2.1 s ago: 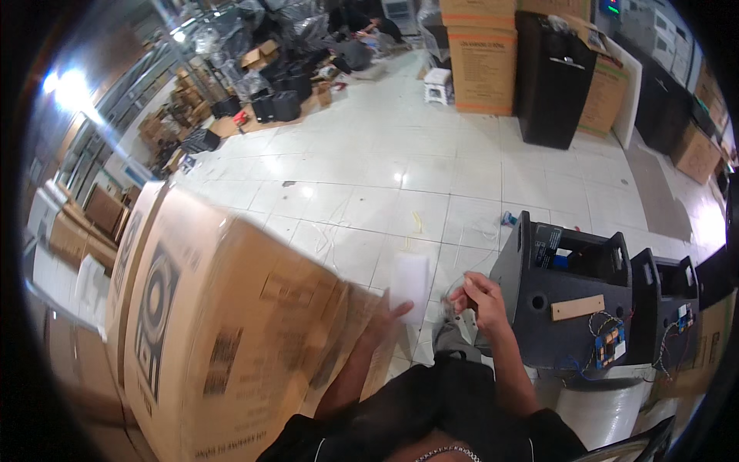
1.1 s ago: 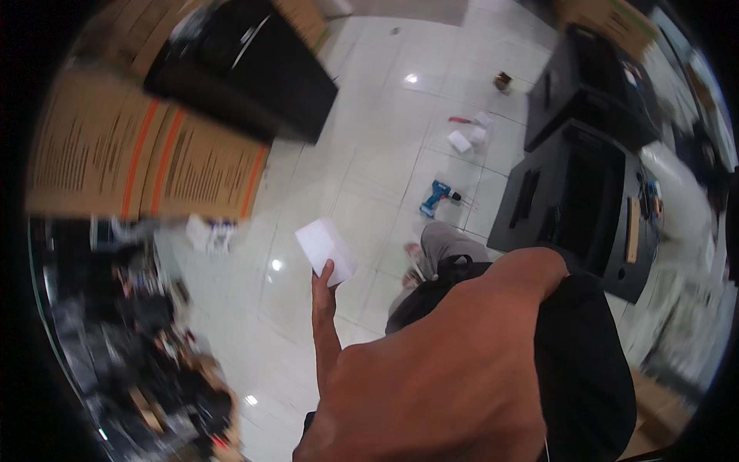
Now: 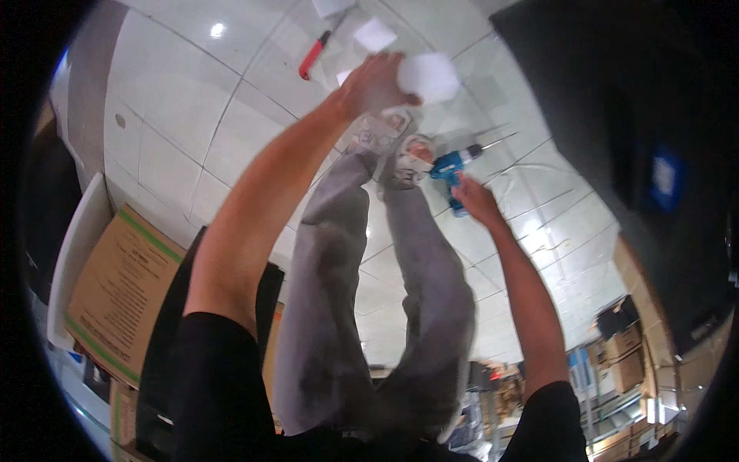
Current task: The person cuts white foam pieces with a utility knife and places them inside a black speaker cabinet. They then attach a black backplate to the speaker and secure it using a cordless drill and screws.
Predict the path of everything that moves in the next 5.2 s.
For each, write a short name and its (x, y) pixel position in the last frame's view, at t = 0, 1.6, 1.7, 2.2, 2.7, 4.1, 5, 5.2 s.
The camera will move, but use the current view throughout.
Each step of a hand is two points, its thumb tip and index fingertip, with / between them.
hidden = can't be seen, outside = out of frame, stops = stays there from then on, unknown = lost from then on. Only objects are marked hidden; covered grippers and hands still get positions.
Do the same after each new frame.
large white foam block: (427, 79) (471, 101) (467, 94) (434, 45) stops
white foam piece with a clipped corner: (374, 35) (374, 35) (374, 35) (374, 35) (435, 78) (562, 175) (615, 198) (614, 200)
red-handled utility knife: (315, 52) (478, 162) (475, 186) (450, 120) (472, 140) (491, 167) (472, 158) (471, 157)
blue cordless drill: (450, 171) (460, 225) stops
left hand: (415, 102)/(401, 58) (462, 118)/(478, 101) (454, 110)/(482, 87) (354, 72)/(362, 22) (430, 83)/(440, 50) (548, 168)/(583, 163) (604, 206)/(643, 187) (603, 209)/(643, 190)
right hand: (452, 189)/(459, 182) (467, 158)/(457, 154) (471, 191)/(462, 185) (452, 122)/(437, 121) (464, 141)/(471, 146) (490, 174)/(483, 172) (472, 165)/(465, 165) (471, 165)/(464, 164)

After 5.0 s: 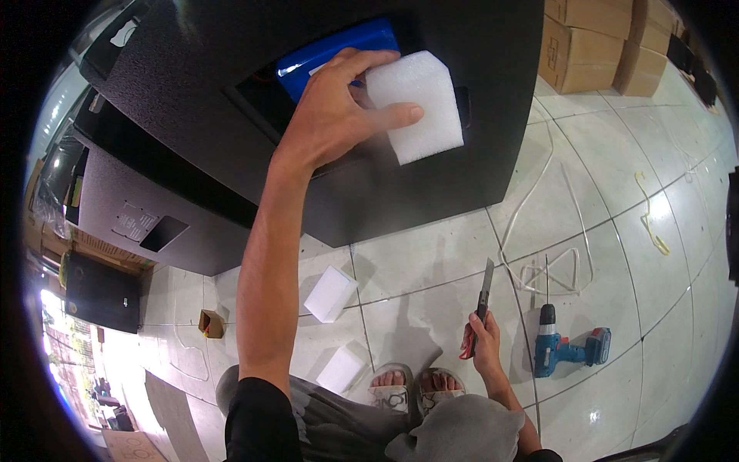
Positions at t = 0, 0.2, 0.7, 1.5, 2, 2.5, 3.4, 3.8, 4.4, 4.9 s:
white foam piece with a clipped corner: (416, 106) (416, 106) (477, 249) (477, 275) (476, 276) (476, 275) stops
red-handled utility knife: (483, 305) (482, 306) (516, 298) (487, 296) (485, 293) (484, 289) (483, 307) stops
left hand: (421, 124)/(388, 66) (424, 124)/(391, 65) (471, 269)/(475, 228) (470, 296)/(472, 258) (471, 296)/(472, 259) (471, 295)/(473, 259) (471, 292)/(473, 258) (471, 292)/(472, 257) (465, 269)/(458, 259) (465, 267)/(460, 263)
right hand: (473, 314)/(473, 321) (473, 314)/(472, 321) (510, 309)/(504, 315) (484, 309)/(491, 306) (483, 306)/(491, 303) (483, 304)/(490, 304) (480, 319)/(487, 319) stops

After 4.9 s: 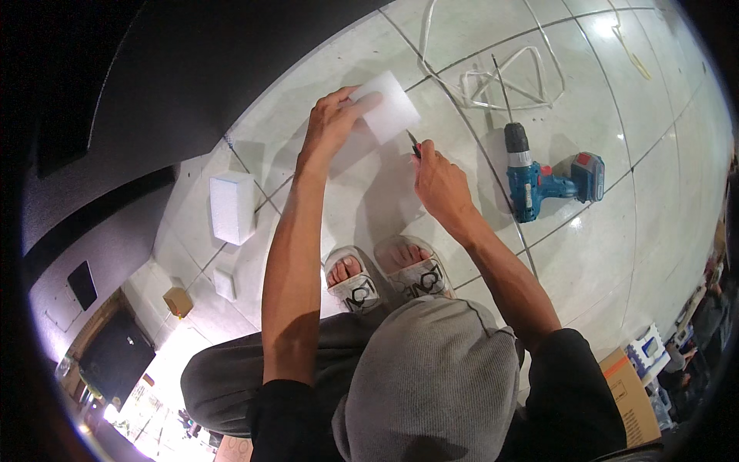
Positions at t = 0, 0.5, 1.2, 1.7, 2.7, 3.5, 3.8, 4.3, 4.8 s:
white foam piece with a clipped corner: (387, 106) (395, 106) (382, 97) (361, 58) hidden hidden hidden hidden hidden
red-handled utility knife: (416, 148) (420, 151) (433, 164) (433, 177) stops
left hand: (375, 96)/(369, 92) (413, 128)/(388, 76) (389, 91)/(360, 61) (378, 94)/(366, 11) unknown
right hand: (416, 161)/(427, 159) (422, 166)/(431, 163) (436, 179)/(445, 174) (408, 128)/(427, 82) unknown

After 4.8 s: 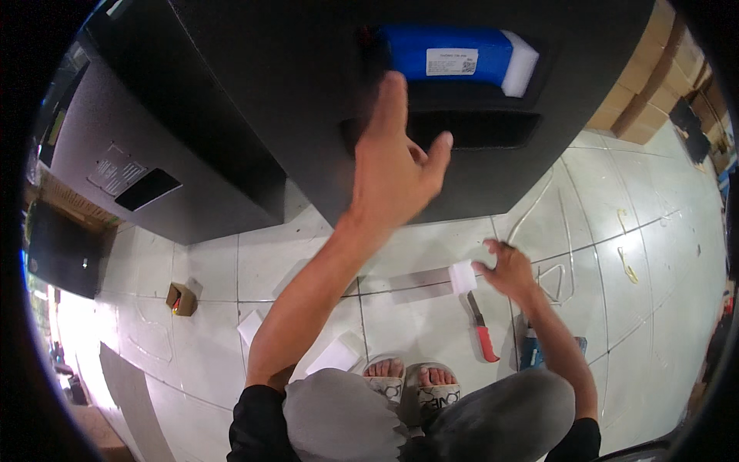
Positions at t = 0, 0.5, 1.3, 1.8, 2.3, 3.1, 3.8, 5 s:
small white foam block: (463, 276) (452, 199) (397, 92) (408, 124) (447, 266) (463, 267) stops
red-handled utility knife: (482, 329) (482, 329) (482, 329) (482, 329) (481, 327) (479, 279) (477, 272) (475, 303)
left hand: (446, 141)/(397, 79) (436, 245)/(417, 180) (405, 142)/(368, 85) (413, 176)/(350, 89) (433, 291)/(448, 239) (454, 291)/(462, 247) stops
right hand: (475, 266)/(489, 244) (440, 219)/(470, 189) (409, 125)/(417, 103) (424, 172)/(433, 146) (478, 337)/(496, 321) (476, 291)/(479, 285) (469, 289)/(475, 281) (471, 315)/(475, 310)

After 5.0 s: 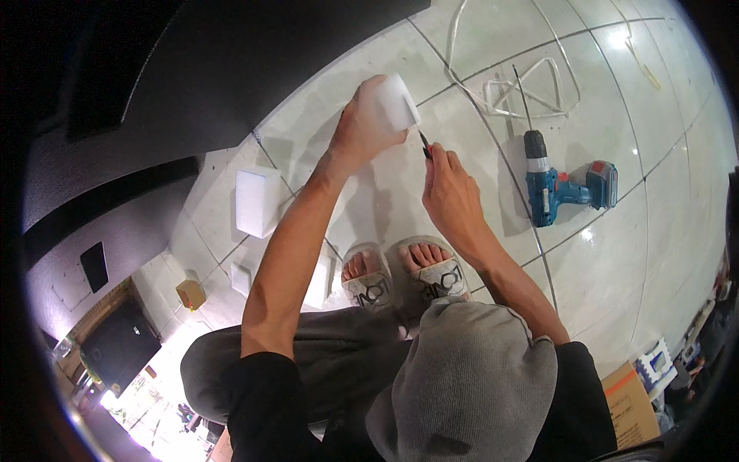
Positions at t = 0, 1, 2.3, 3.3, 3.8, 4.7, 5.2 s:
red-handled utility knife: (426, 148) (429, 148) (424, 137) (428, 146) (437, 153) (444, 170) (456, 152)
left hand: (404, 132)/(380, 75) (407, 132)/(382, 76) (381, 96)/(388, 97) (397, 112)/(376, 84) (390, 98)/(383, 93) (390, 103)/(385, 94) (402, 106)/(387, 83)
right hand: (430, 166)/(435, 154) (433, 164)/(436, 150) (428, 154)/(433, 143) (430, 157)/(432, 146) (436, 166)/(442, 154) (445, 182)/(448, 167) (437, 159)/(451, 133)

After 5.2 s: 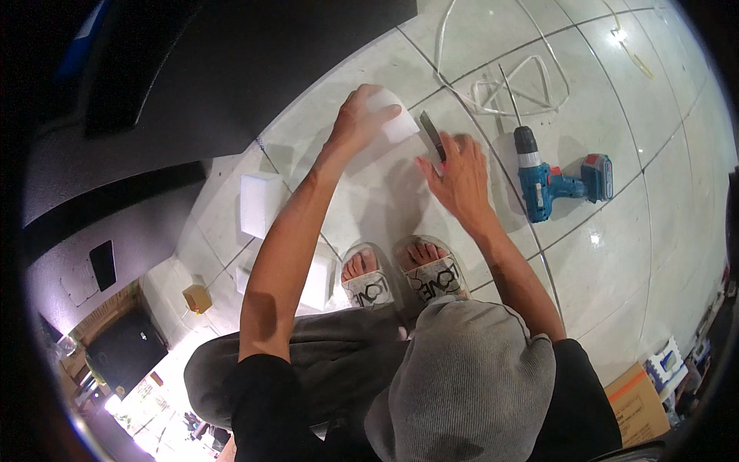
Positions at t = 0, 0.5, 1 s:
small white foam block: (394, 117) (373, 146) (255, 105)
red-handled utility knife: (438, 146) (444, 205) (444, 205)
left hand: (395, 110)/(381, 90) (367, 134)/(363, 119) (236, 88)/(240, 68)
right hand: (429, 159)/(441, 133) (415, 134)/(413, 114) (272, 167)/(251, 62)

